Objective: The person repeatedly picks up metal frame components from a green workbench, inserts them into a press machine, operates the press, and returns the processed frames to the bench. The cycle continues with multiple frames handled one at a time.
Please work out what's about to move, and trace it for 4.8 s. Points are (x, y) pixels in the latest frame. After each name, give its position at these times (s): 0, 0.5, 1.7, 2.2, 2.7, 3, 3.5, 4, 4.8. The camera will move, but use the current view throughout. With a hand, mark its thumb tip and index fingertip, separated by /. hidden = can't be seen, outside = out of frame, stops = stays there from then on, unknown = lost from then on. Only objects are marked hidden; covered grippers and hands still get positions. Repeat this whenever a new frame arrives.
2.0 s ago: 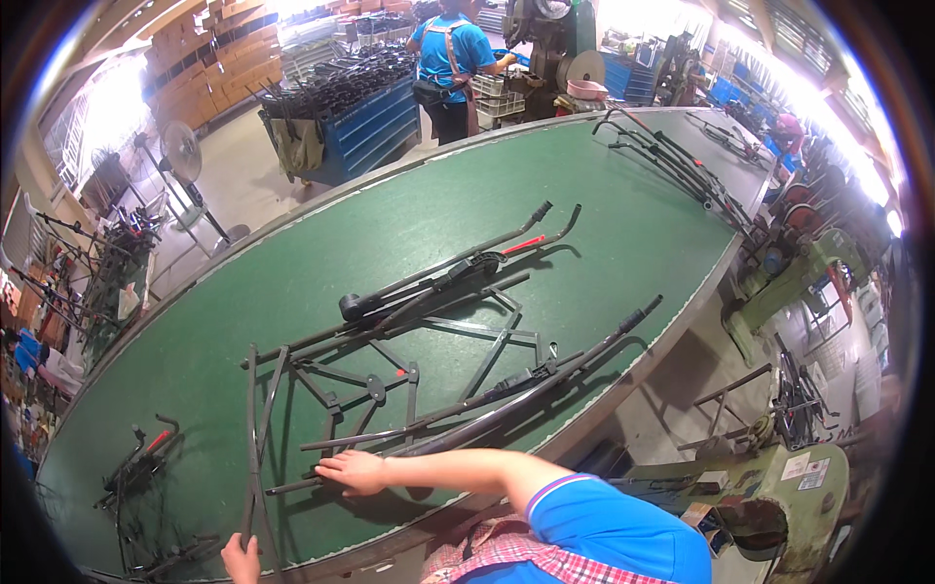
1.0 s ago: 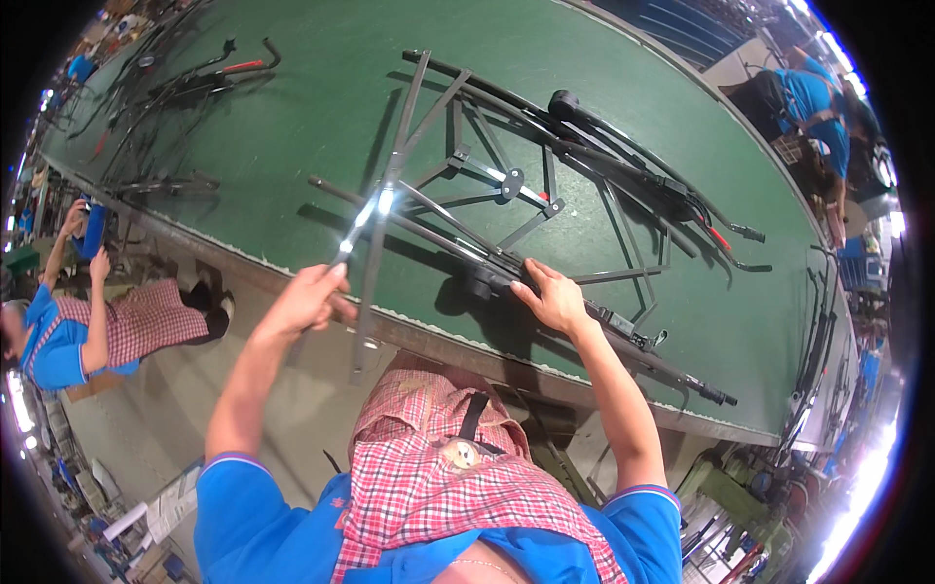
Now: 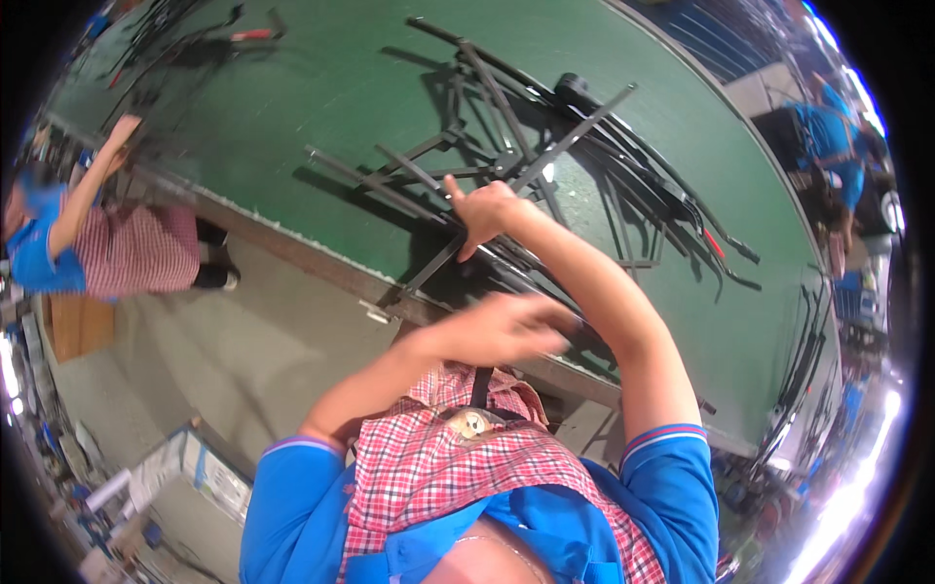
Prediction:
black folding metal stroller frame: (533, 197) (546, 218) (268, 559) (347, 529) (346, 542) (342, 539) (341, 539) (346, 526) (356, 523)
left hand: (549, 335)/(559, 321) (425, 201)/(443, 206) (284, 564)/(298, 557) (403, 540)/(386, 533) (396, 550)/(380, 540) (391, 544)/(376, 535) (398, 554)/(417, 555) (387, 557)/(400, 546) (529, 536)/(529, 531)
right hand: (467, 260)/(453, 175) (457, 205)/(448, 160) outside (377, 551)/(395, 556) (374, 561)/(389, 567) (371, 557)/(386, 564) (370, 559)/(386, 564) (370, 546)/(383, 546) (364, 534)/(378, 540)

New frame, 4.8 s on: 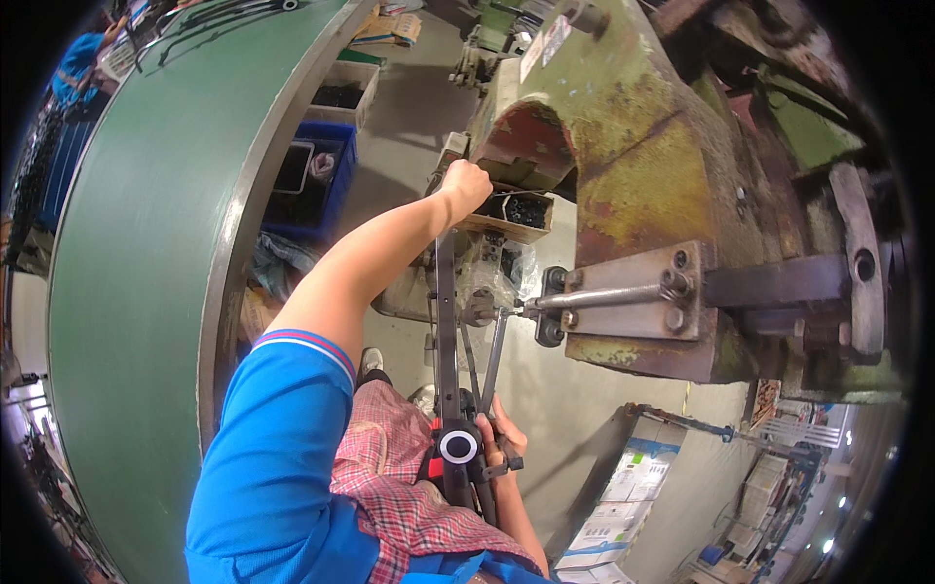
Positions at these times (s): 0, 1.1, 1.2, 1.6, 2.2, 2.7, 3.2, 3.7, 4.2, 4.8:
black folding metal stroller frame: (460, 431) (463, 411) (466, 406) (464, 388) (471, 385) (470, 408) (457, 434) (466, 439) (478, 442) (503, 421)
left hand: (471, 192)/(468, 193) (486, 270)/(484, 254) (497, 303)/(496, 287) (513, 333)/(519, 319) (518, 321)/(520, 307) (510, 316)/(514, 309) (487, 318)/(497, 290) (466, 477)/(473, 467) (483, 496)/(482, 476) (506, 502)/(505, 469)
right hand: (478, 418)/(495, 397) (486, 409)/(498, 388) (489, 406)/(500, 385) (491, 391)/(497, 373) (490, 397)/(489, 381) (492, 400)/(503, 379) (484, 412)/(488, 389) (507, 450)/(498, 433) (519, 342)/(515, 337) (525, 282)/(521, 278)

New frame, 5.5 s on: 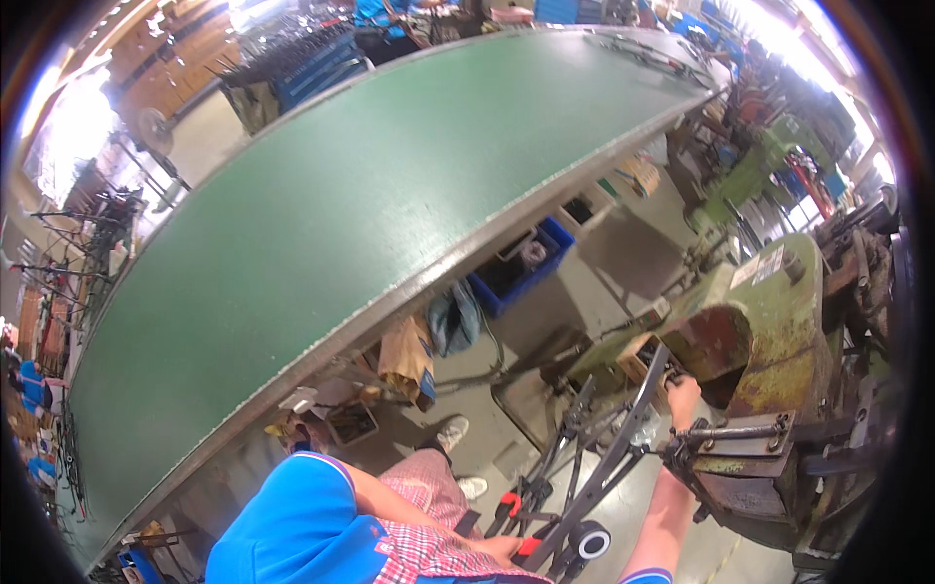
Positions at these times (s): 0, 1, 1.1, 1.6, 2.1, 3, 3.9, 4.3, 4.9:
black folding metal stroller frame: (573, 511) (591, 493) (590, 491) (592, 497) (584, 518) (589, 551) (597, 560) (595, 561) (601, 572)
left hand: (530, 577)/(536, 554) (528, 559)/(537, 540) (528, 558)/(537, 539) (528, 563)/(538, 545) (534, 575)/(543, 559) (601, 432)/(650, 413) (608, 445)/(646, 421) (602, 448)/(640, 424) (609, 450)/(661, 434)
right hand: (669, 382)/(675, 381) (646, 442)/(649, 436) (646, 442)/(650, 436) (616, 469)/(638, 448) (553, 540)/(559, 519) outside outside outside outside

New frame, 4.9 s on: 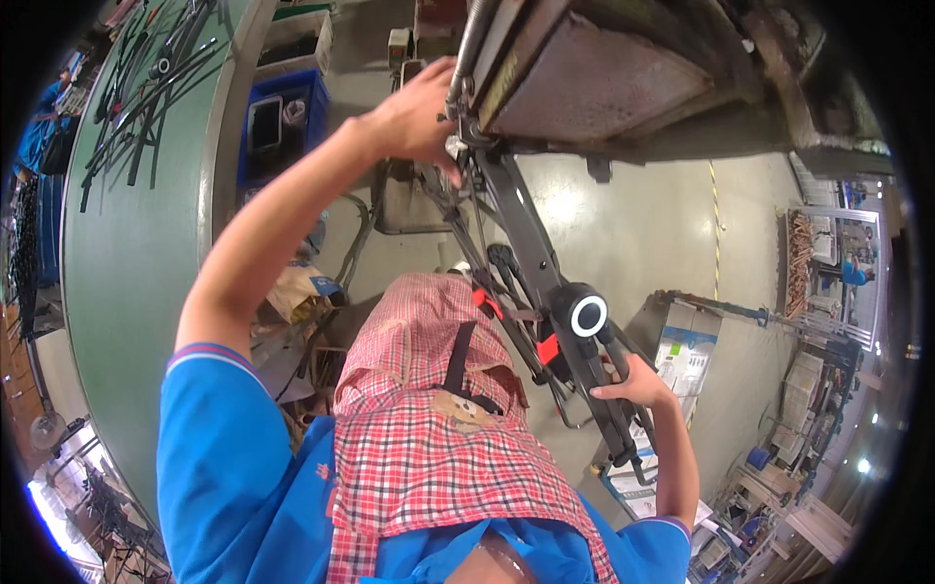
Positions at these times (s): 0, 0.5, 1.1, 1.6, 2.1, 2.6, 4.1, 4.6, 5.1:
black folding metal stroller frame: (560, 314) (516, 375) (275, 553) (238, 537) (217, 540) stops
left hand: (449, 187)/(487, 124) (491, 315)/(491, 322) outside (310, 562)/(300, 554) outside/(267, 580) outside unknown
right hand: (594, 396)/(596, 366) (551, 432)/(548, 401) (391, 581)/(349, 582) (261, 551)/(257, 550) (326, 486)/(304, 483) (484, 290)/(485, 277) (474, 145)/(477, 139) (503, 132)/(508, 129) (498, 128)/(500, 125)

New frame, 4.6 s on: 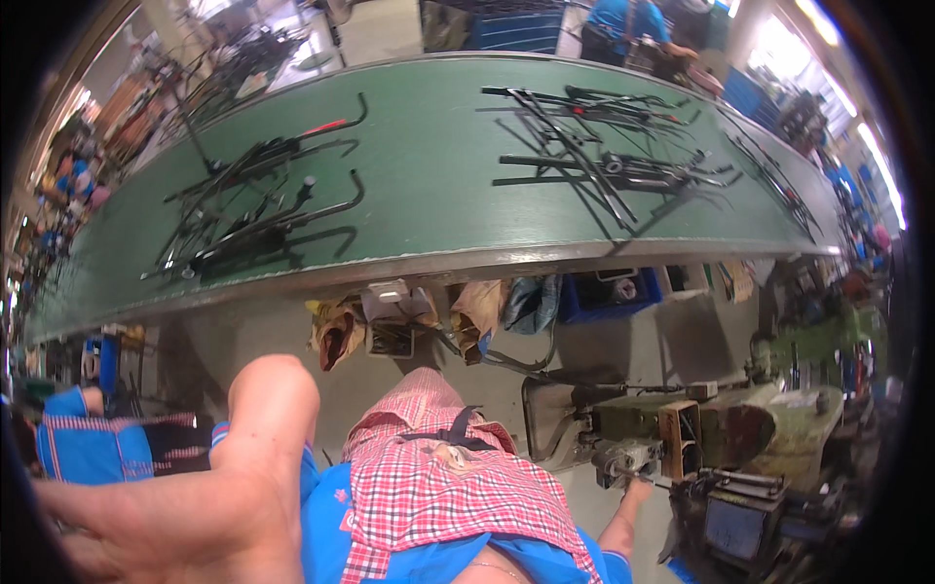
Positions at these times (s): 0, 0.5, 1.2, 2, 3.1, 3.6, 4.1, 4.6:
black folding metal stroller frame: (599, 143) (599, 143) (599, 143) (588, 138) (477, 139) (483, 134) (477, 149) (476, 157)
right hand: (635, 478)/(637, 480) (643, 476)/(645, 476) (644, 490)/(646, 487) (577, 456)/(603, 463) (507, 190)/(503, 178) (509, 186)/(498, 181) (508, 192)/(507, 200) (496, 141)/(485, 133)

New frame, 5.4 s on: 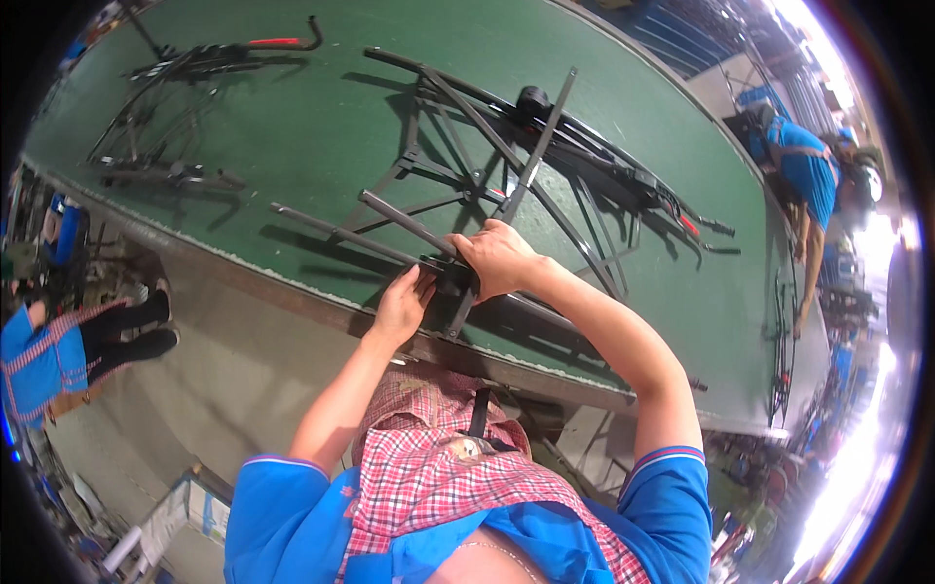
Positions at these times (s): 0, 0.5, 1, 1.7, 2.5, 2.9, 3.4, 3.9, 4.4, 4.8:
black folding metal stroller frame: (511, 219) (504, 287) (250, 560) (357, 527) (393, 558) (386, 557) (390, 552) (402, 548) stops
left hand: (414, 268)/(425, 263) (360, 310)/(391, 291) (99, 418)/(117, 437) (401, 525)/(391, 518) (437, 553)/(425, 545) (429, 550)/(416, 544) (506, 550)/(520, 550) (533, 526)/(531, 530) (481, 579)/(486, 579) outside/(476, 583)
right hand: (481, 306)/(461, 242) (453, 311)/(472, 237) unknown

